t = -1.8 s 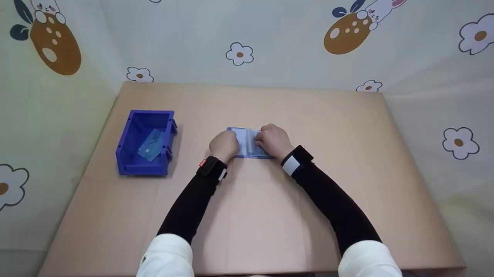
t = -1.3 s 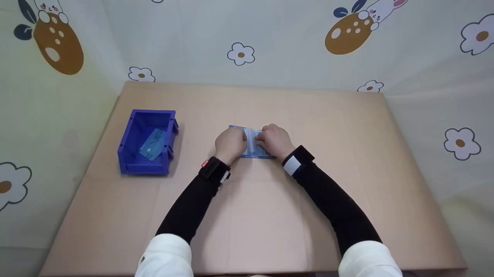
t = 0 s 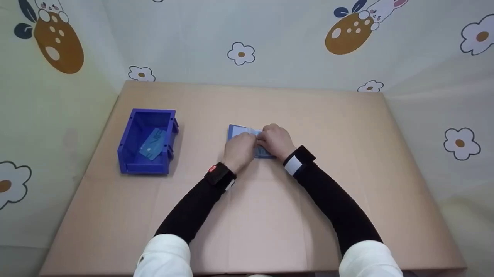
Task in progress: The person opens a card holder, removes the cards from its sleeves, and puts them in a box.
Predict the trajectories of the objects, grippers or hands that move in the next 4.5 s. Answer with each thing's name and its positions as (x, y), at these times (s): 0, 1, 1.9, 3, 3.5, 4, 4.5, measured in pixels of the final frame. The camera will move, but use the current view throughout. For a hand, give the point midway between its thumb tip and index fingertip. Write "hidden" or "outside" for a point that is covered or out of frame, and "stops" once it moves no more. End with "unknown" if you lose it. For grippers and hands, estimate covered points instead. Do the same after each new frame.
left hand: (249, 148) (233, 150) (225, 151) stops
right hand: (255, 146) (258, 143) (259, 144) (260, 143) (268, 140) stops

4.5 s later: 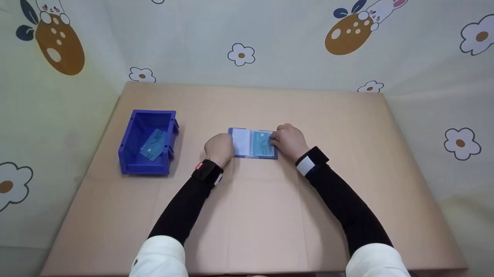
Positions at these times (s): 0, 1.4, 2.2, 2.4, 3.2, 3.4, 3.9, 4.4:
left hand: (225, 150) (245, 150) stops

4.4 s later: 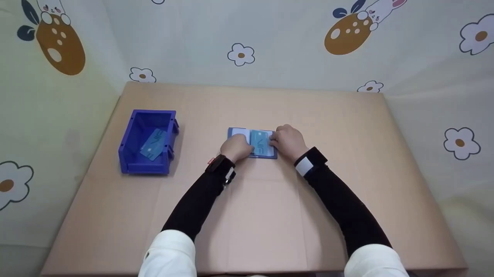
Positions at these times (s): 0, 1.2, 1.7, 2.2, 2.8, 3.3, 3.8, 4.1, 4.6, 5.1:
teal VIP card: (259, 142) (247, 135) (247, 126) (243, 121) (199, 115) (169, 118) (152, 128) (154, 132) (153, 149) (153, 149)
left hand: (246, 151) (230, 143) (230, 136) (224, 132) (182, 130) (155, 132) (136, 141) (137, 143) (132, 143) (138, 138)

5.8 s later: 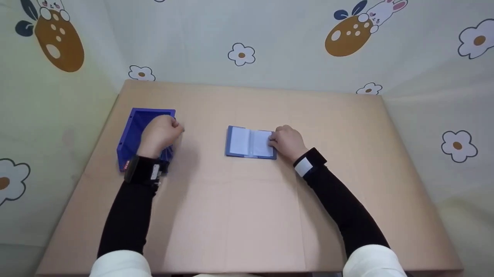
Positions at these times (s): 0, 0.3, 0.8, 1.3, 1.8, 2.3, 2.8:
left hand: (172, 132) (194, 135) (223, 141) (226, 145) stops
right hand: (267, 144) (267, 144) (267, 144) (267, 144) (265, 143) (257, 143) (255, 142)

